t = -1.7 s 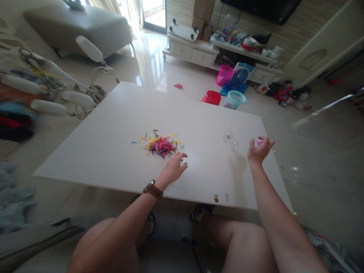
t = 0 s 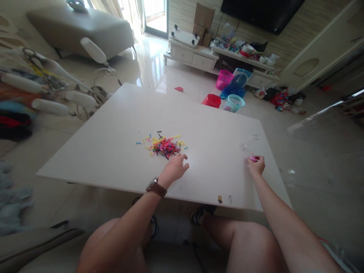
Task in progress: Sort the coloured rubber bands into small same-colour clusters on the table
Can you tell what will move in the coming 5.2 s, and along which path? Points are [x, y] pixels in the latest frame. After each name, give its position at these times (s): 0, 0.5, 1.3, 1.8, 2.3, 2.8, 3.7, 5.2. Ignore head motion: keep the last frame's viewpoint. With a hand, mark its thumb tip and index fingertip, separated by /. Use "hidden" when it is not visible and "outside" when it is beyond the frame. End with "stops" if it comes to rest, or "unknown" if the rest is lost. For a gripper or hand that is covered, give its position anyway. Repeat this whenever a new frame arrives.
pink bottle cap: [254, 159] [247, 162] stops
pile of coloured rubber bands: [166, 146] [167, 146] [146, 140] [151, 141] [141, 141] [147, 142] [144, 139] [133, 139]
left hand: [187, 164]/[188, 160] [164, 153]/[155, 147] [142, 136]/[140, 137] [132, 133]/[131, 135] [119, 133]/[119, 133] [121, 133]/[122, 133] [126, 133]/[124, 132] [143, 134]/[143, 132]
right hand: [247, 157]/[255, 157] [181, 158]/[189, 144] [147, 132]/[150, 129] [157, 147]/[165, 135] [147, 133]/[146, 130] [157, 152]/[167, 139] [148, 129]/[152, 129] [145, 136]/[144, 136]

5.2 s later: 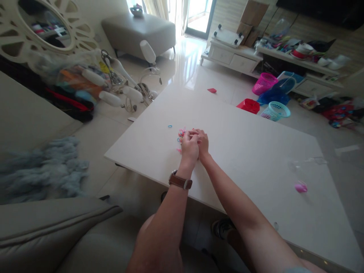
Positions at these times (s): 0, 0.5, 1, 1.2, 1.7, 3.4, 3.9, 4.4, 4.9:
pile of coloured rubber bands: [183, 139] [186, 142] [189, 144] [188, 146] [189, 141] hidden [187, 140] stops
left hand: [198, 136]/[198, 135] [197, 134]/[197, 133] [217, 145]/[218, 144] [219, 147]/[221, 145] [221, 149]/[224, 148] [222, 149]/[224, 148] [193, 143]/[194, 143] [193, 155]/[193, 154] [198, 152]/[193, 153]

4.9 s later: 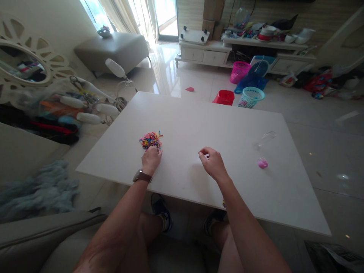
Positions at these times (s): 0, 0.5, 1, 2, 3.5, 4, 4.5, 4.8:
red rubber band: hidden hidden [202, 144] hidden [209, 133] [209, 134] [200, 138] [200, 138]
left hand: [162, 151]/[159, 153] [193, 151]/[192, 152] [198, 147]/[197, 148] [182, 150]/[183, 149] [164, 149]/[167, 148] [173, 146]/[176, 146] [180, 149]/[182, 148] [193, 153]/[191, 154]
right hand: [201, 153]/[198, 156] [198, 153]/[196, 147] [204, 145]/[204, 146] [206, 151]/[205, 149] [208, 147]/[207, 144] [207, 144]/[208, 137] [201, 145]/[199, 141] [200, 154]/[200, 150]

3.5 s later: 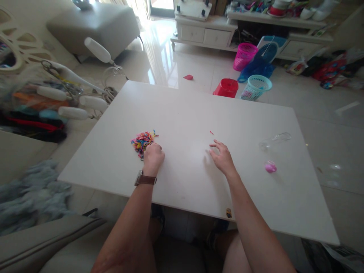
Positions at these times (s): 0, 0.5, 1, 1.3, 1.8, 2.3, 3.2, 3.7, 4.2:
red rubber band: [212, 133] [211, 133] [201, 138] stops
pink rubber band: hidden hidden hidden [192, 158] [202, 163] [200, 168] [202, 172] stops
pink rubber band: hidden hidden hidden hidden hidden hidden [197, 162] [202, 169] [203, 171]
left hand: [160, 151]/[164, 150] [171, 149]/[174, 149] [178, 153]/[181, 152] [193, 159]/[192, 159] [184, 157]/[184, 157] [157, 155]/[161, 154] [198, 165]/[195, 161] [202, 170]/[201, 169] [184, 155]/[178, 151]
right hand: [211, 150]/[209, 146] [209, 144]/[210, 136] [202, 146]/[200, 142] [202, 159]/[201, 154] [201, 163]/[201, 164] [201, 169]/[200, 170] [199, 164]/[196, 164] [208, 160]/[206, 162] [209, 160]/[207, 162]

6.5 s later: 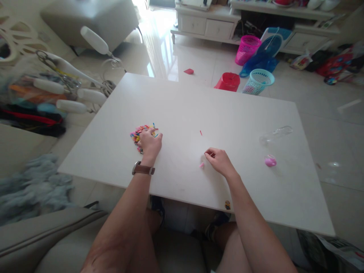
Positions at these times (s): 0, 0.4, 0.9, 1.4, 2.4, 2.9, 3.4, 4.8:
yellow rubber band: hidden hidden hidden hidden [200, 149] [204, 152] [223, 149] [223, 153]
red rubber band: hidden hidden hidden hidden hidden hidden [198, 150] [202, 134]
left hand: [160, 134]/[158, 131] [164, 130]/[160, 129] [188, 141]/[185, 139] [202, 152]/[197, 146] [200, 153]/[195, 147] [201, 152]/[195, 147] [200, 151]/[194, 147] [190, 152]/[191, 149]
right hand: [207, 155]/[204, 157] [206, 155]/[204, 158] [203, 152]/[202, 155] [201, 150]/[201, 150] [200, 153]/[197, 149] [206, 150]/[205, 152] [224, 150]/[224, 151] [201, 144]/[202, 134]

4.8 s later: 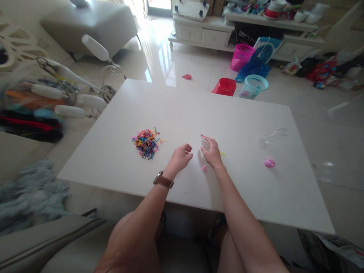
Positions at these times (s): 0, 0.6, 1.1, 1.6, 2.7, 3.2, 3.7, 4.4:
pink rubber band: hidden hidden hidden hidden [199, 155] [211, 167] [212, 159] [204, 164]
left hand: [192, 155]/[193, 152] [176, 152]/[168, 146] [172, 148]/[167, 143] [163, 146]/[162, 145] [201, 151]/[197, 149] [214, 170]/[210, 167] [210, 164]/[206, 160] [206, 161]/[203, 159]
right hand: [202, 147]/[202, 137] [204, 150]/[202, 146] [220, 162]/[218, 159] [223, 158]/[219, 156] [213, 160]/[210, 159] [212, 168]/[210, 167] [213, 159]/[212, 159] [206, 166]/[204, 163]

